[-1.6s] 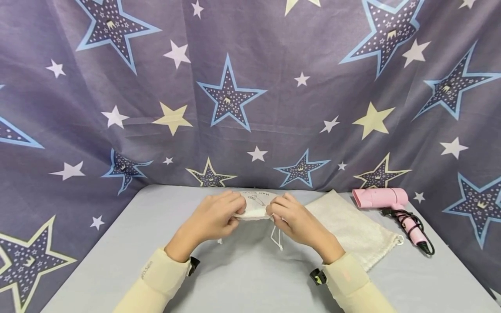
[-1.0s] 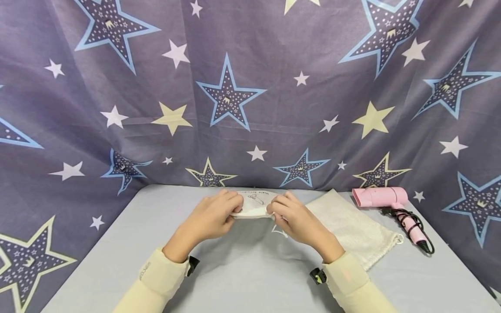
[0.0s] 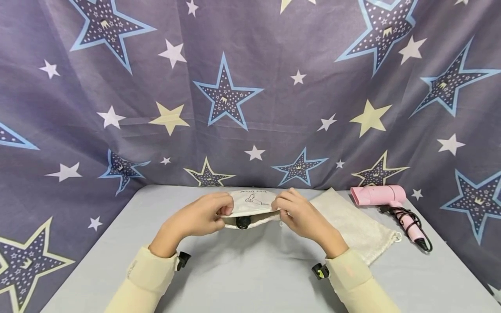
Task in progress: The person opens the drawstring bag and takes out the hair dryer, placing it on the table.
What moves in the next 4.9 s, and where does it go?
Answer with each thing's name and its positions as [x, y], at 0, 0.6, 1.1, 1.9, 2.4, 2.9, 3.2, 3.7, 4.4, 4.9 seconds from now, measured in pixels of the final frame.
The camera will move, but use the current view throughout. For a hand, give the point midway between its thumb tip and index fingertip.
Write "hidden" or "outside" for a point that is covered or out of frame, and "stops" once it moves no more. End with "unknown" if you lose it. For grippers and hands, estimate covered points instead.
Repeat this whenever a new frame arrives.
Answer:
cream drawstring bag printed "Hair Dryer": [252, 204] [252, 206] [250, 207] [250, 206] [252, 211] [253, 214] [253, 217] [254, 221] [257, 226] [257, 228]
dark green hair dryer: [243, 222] [245, 225] [244, 228] [247, 226] [253, 238] [261, 245] [263, 255] [262, 262] [263, 268] [263, 268]
left hand: [215, 216] [215, 221] [216, 222] [217, 224] [227, 232] [237, 242] [242, 250] [243, 256] [248, 246] [238, 221]
right hand: [272, 209] [274, 208] [274, 208] [279, 206] [282, 208] [285, 210] [284, 214] [282, 219] [282, 225] [284, 241]

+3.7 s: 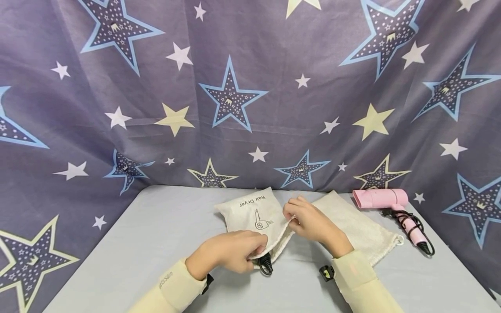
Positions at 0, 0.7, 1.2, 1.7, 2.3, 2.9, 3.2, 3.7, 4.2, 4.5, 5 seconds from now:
cream drawstring bag printed "Hair Dryer": [258, 222] [260, 227] [260, 229] [260, 230] [260, 229] [260, 227] [259, 226] [258, 224] [255, 219] [248, 218] [246, 219]
dark green hair dryer: [265, 263] [266, 268] [266, 268] [266, 268] [266, 270] [259, 259] hidden hidden hidden [263, 242] [260, 240]
left hand: [246, 256] [251, 246] [241, 222] [232, 208] [225, 205] [226, 205] [226, 204] [224, 205] [218, 207] [208, 204] [211, 208]
right hand: [285, 220] [285, 226] [287, 242] [273, 269] [260, 274] [249, 257] [246, 256] [253, 253] [260, 246] [264, 245] [257, 241]

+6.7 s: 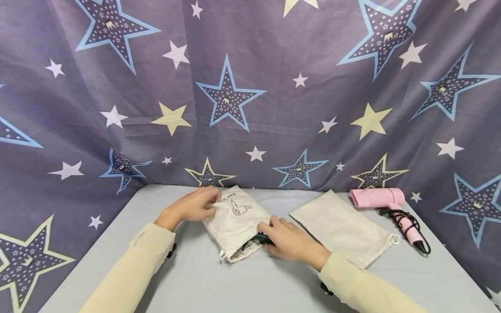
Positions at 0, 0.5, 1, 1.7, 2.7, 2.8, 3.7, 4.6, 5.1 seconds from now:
cream drawstring bag printed "Hair Dryer": [235, 222] [233, 218] [225, 215] [222, 222] [223, 227] [222, 227] [212, 222] [216, 228] [214, 227]
dark green hair dryer: [258, 239] [251, 238] [245, 233] [244, 238] [245, 239] [245, 239] [235, 233] [237, 238] [236, 238]
left hand: [210, 205] [206, 205] [193, 200] [209, 205] [223, 208] [223, 207] [211, 197] [223, 204] [217, 199]

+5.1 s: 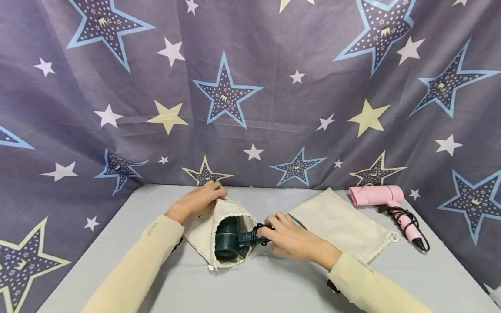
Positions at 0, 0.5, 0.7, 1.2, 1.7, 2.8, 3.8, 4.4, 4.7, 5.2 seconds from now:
cream drawstring bag printed "Hair Dryer": [211, 227] [205, 224] [203, 222] [207, 226] [209, 226] [194, 220] stops
dark green hair dryer: [234, 237] [234, 236] [232, 235] [235, 239] [237, 239] [234, 242] [235, 242] [238, 243] [246, 240] [254, 228]
left hand: [214, 198] [204, 192] [198, 191] [200, 210] [190, 226] [167, 207] [204, 227] [198, 225] [200, 228] [201, 233]
right hand: [260, 238] [262, 238] [260, 237] [263, 239] [265, 237] [263, 242] [263, 243] [268, 244] [276, 242] [282, 234]

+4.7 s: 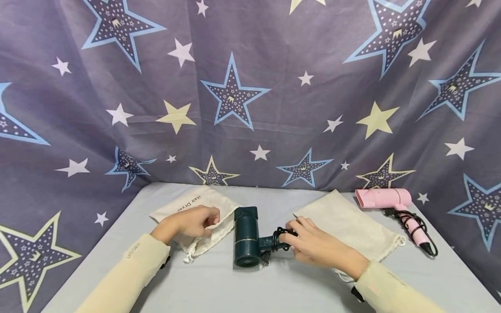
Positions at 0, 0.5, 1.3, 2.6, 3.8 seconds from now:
dark green hair dryer: [252, 239] [260, 227] [264, 201] [259, 193] [260, 196]
left hand: [206, 226] [208, 232] [208, 234] [209, 236] [209, 238]
right hand: [282, 242] [288, 234] [282, 214] [262, 209] [261, 214]

